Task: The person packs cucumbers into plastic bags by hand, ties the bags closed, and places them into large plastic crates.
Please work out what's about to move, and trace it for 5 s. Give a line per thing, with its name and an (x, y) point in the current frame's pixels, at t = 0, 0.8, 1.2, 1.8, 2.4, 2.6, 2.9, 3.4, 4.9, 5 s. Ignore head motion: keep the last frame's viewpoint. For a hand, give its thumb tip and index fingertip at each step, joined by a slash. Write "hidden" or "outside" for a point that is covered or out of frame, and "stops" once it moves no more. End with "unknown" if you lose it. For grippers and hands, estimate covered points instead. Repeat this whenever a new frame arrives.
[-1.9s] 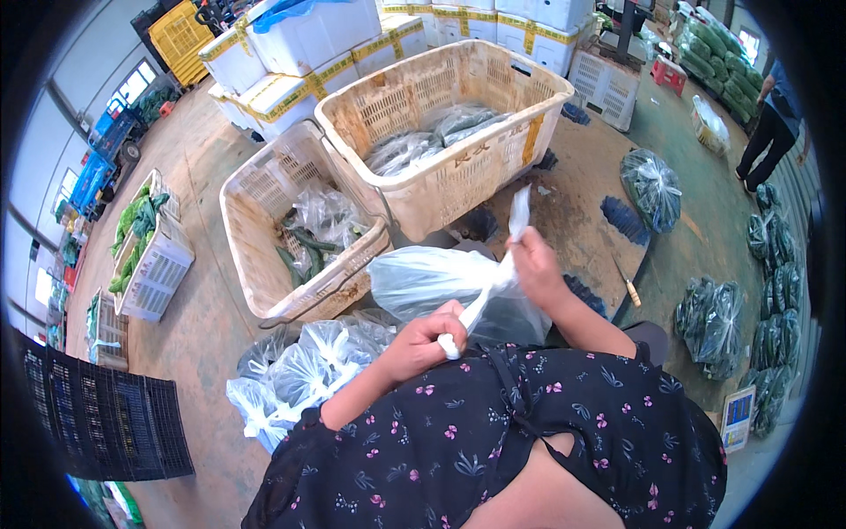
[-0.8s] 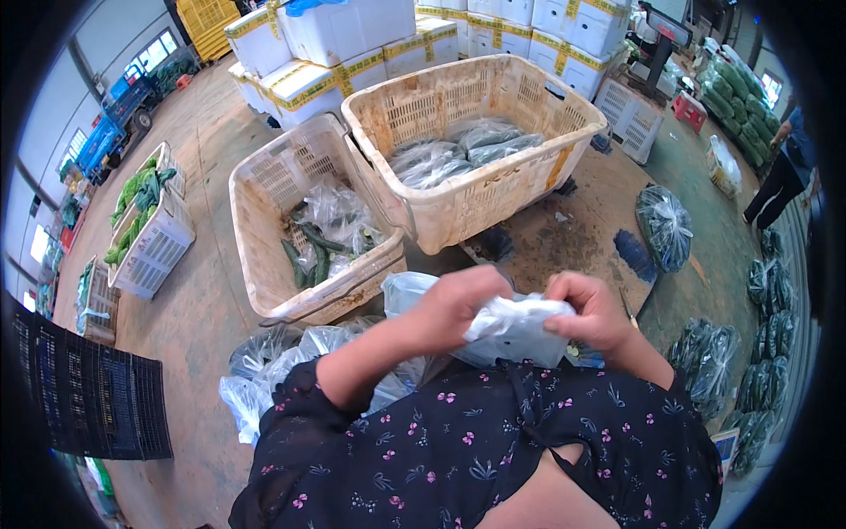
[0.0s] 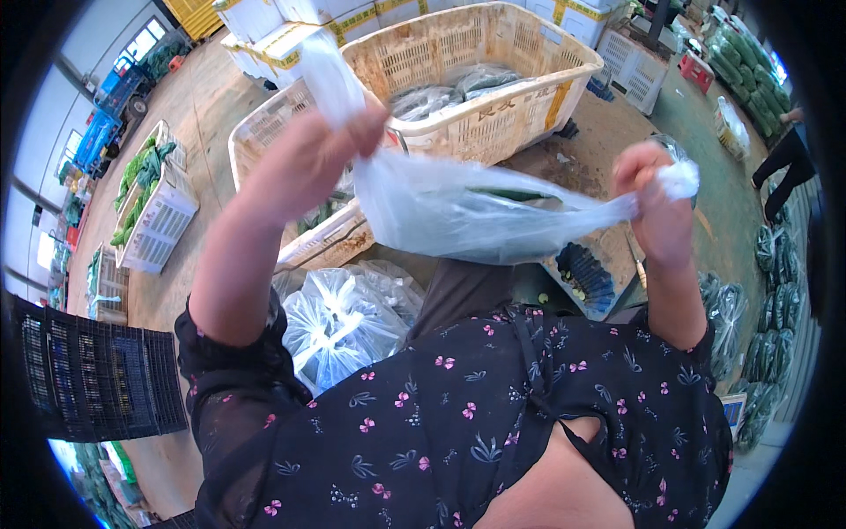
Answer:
white plastic bag of cucumbers: (469, 212) (488, 232) (489, 251) (443, 250) (444, 277) (455, 257) (448, 263) (426, 261) (432, 271) (432, 269)
left hand: (375, 113)/(369, 147) (326, 133)/(370, 150) (362, 136)/(357, 172) (385, 230)/(368, 208) (245, 235)/(354, 187) (298, 220)/(373, 139) (350, 349)/(355, 191) (357, 430)/(374, 211) (362, 411)/(379, 221) (357, 424)/(383, 247)
right hand: (643, 173)/(618, 175) (631, 324)/(625, 279) (615, 362)/(589, 280) (504, 241)/(486, 204) (520, 262)/(485, 249) (500, 260)/(478, 238) (557, 309)/(534, 280) (460, 272)/(446, 224) (496, 300)/(480, 254) (494, 278)/(476, 227)

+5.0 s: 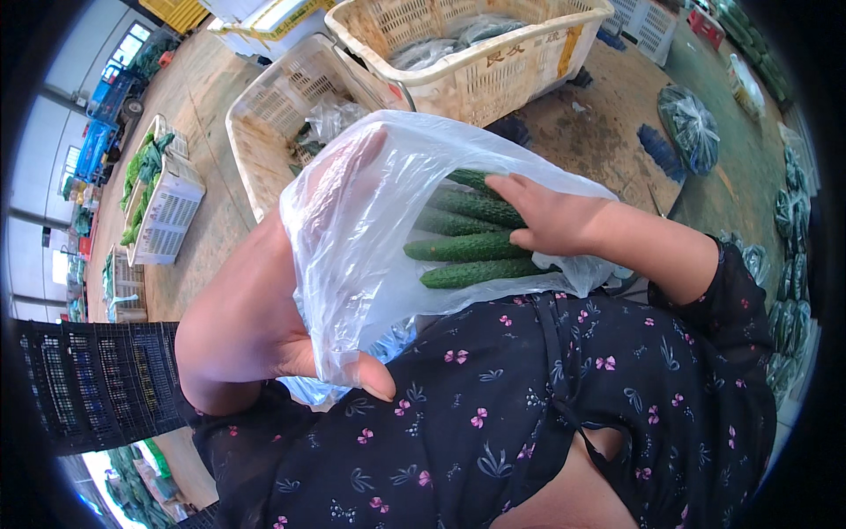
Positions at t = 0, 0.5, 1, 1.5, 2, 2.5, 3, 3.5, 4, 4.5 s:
white plastic bag of cucumbers: (449, 227) (434, 218) (430, 199) (480, 202) (504, 211) (534, 229) (575, 251) (603, 232) (593, 243) (563, 307)
left hand: (372, 419)/(386, 204) (361, 405)/(315, 154) (356, 398)/(306, 177) (386, 362)/(357, 137) (369, 355)/(329, 166) (276, 308)/(304, 237) (397, 306)/(385, 62) (589, 325)/(635, 226) (559, 150)/(559, 198) (548, 228)/(569, 184)
right hand: (518, 235)/(494, 178) (501, 233)/(467, 170) (518, 191)/(487, 130) (655, 249)/(613, 190) (677, 243)/(657, 166) (723, 238)/(726, 205) (722, 224)/(722, 180) (663, 233)/(653, 208) (620, 221)/(616, 173) (595, 293)/(587, 256)

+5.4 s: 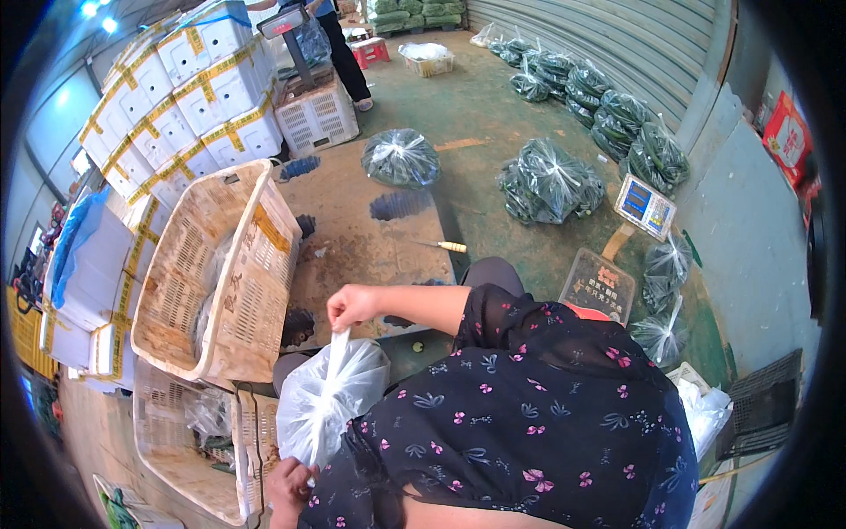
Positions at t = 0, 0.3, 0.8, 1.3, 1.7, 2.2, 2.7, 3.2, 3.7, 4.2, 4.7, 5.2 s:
white plastic bag of cucumbers: (330, 394) (334, 395) (344, 408) (330, 424) (328, 401) (308, 439) (285, 485) outside (298, 508) stops
white plastic bag of cucumbers: hidden hidden hidden hidden hidden hidden hidden hidden (205, 331) (205, 331) (236, 331) (245, 334)
left hand: (314, 472)/(301, 483) (277, 453)/(292, 460) (295, 398)/(301, 396) (298, 418)/(301, 395) (317, 436)/(307, 448) (340, 413)/(319, 393) (264, 486)/(266, 477) outside (269, 491)/(240, 490) (190, 337)/(185, 331) (219, 325)/(218, 322) (244, 342)/(233, 344)
right hand: (336, 332)/(336, 327) (328, 322)/(328, 316) (296, 407)/(287, 390) (273, 389)/(274, 403) (304, 367)/(298, 354) (290, 443)/(275, 430) (312, 321)/(304, 316) (310, 332)/(307, 332) (365, 345)/(362, 343) (405, 367)/(404, 366) (395, 363)/(395, 361) (398, 353)/(398, 351)

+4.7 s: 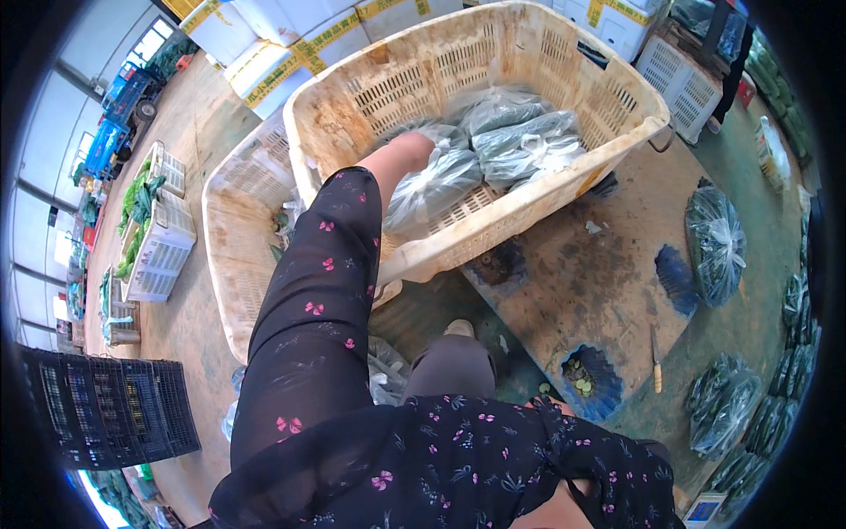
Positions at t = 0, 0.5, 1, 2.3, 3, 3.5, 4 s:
white plastic bag of cucumbers: (434, 185) (437, 187) (429, 203) (415, 437) (405, 441) (413, 433) (411, 431)
left hand: (422, 162)/(424, 156) (428, 196)/(415, 183) (420, 185)/(415, 187) (416, 443)/(418, 443) (424, 464)/(413, 461) (426, 461)/(423, 458) (422, 458)/(421, 453)
right hand: (526, 414)/(526, 407) (537, 406)/(538, 399) (536, 409)/(536, 400) (446, 441)/(445, 430) (461, 463)/(463, 459) (457, 454)/(445, 447) (446, 455)/(437, 449)

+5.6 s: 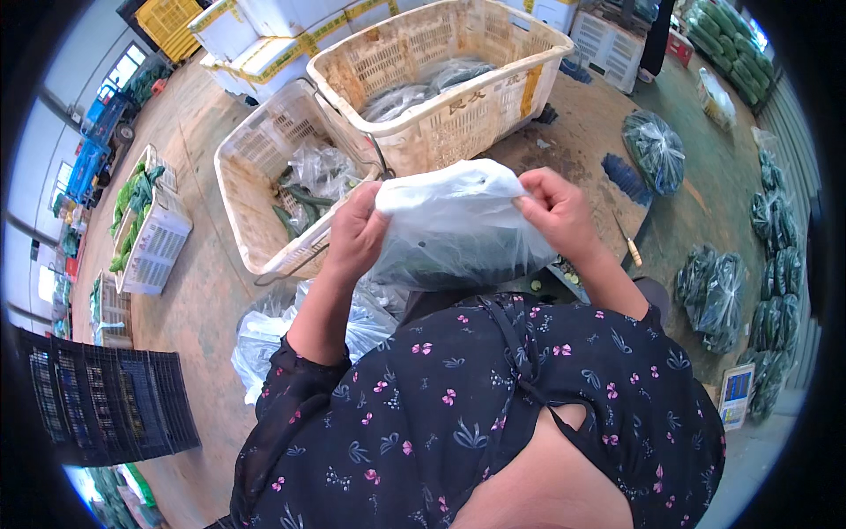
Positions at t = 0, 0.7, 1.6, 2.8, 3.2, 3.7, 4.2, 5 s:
white plastic bag of cucumbers: (456, 235) (438, 221) (412, 280) (398, 300) (404, 295) (407, 291) (430, 264) (441, 273)
left hand: (396, 207)/(399, 187) (296, 148)/(329, 154) (280, 316)/(262, 237) (349, 437)/(308, 299) (348, 427)/(323, 280) (355, 413)/(311, 246) (339, 440)/(241, 259) (363, 394)/(342, 265)
right hand: (518, 206)/(522, 190) (549, 183)/(563, 179) (545, 293)/(497, 234) (454, 279)/(430, 245) (494, 275)/(463, 231) (519, 278)/(471, 227) (629, 269)/(567, 171) (602, 302)/(549, 246)

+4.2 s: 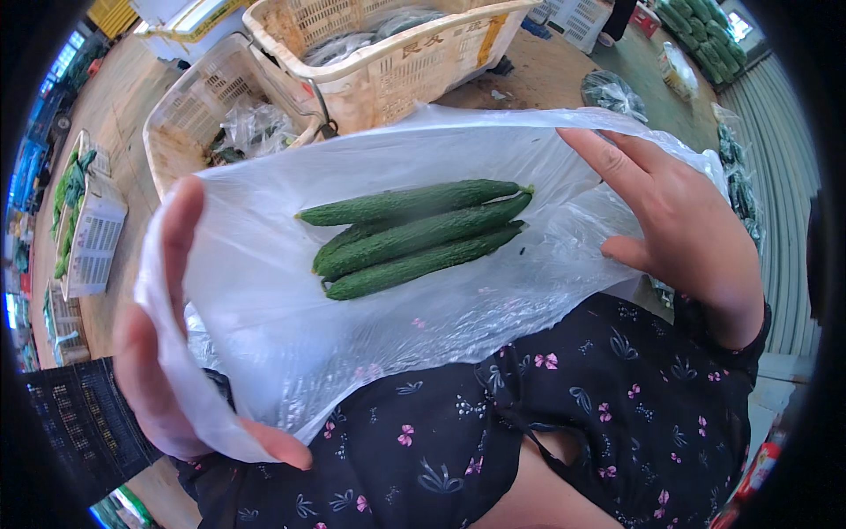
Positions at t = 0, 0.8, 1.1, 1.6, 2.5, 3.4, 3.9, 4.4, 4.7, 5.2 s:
white plastic bag of cucumbers: (416, 251) (419, 253) (426, 245) (393, 291) (360, 323) (345, 276) (398, 232) (385, 244) (371, 243) (391, 242)
left hand: (328, 482)/(121, 316) (339, 416)/(287, 258) (273, 391)/(239, 320) (198, 427)/(181, 368) (504, 338)/(540, 251) (445, 253)/(458, 238) (360, 275)/(348, 271) (322, 188)/(351, 210) (430, 207)/(420, 198) (388, 223)/(401, 199)
right hand: (626, 240)/(574, 128) (595, 274)/(543, 213) (618, 180)/(598, 126) (719, 187)/(722, 119) (499, 308)/(464, 341) (421, 128)/(383, 145) (423, 116)/(423, 112) (438, 153)/(441, 131) (389, 230)/(376, 196) (378, 161)/(361, 176)

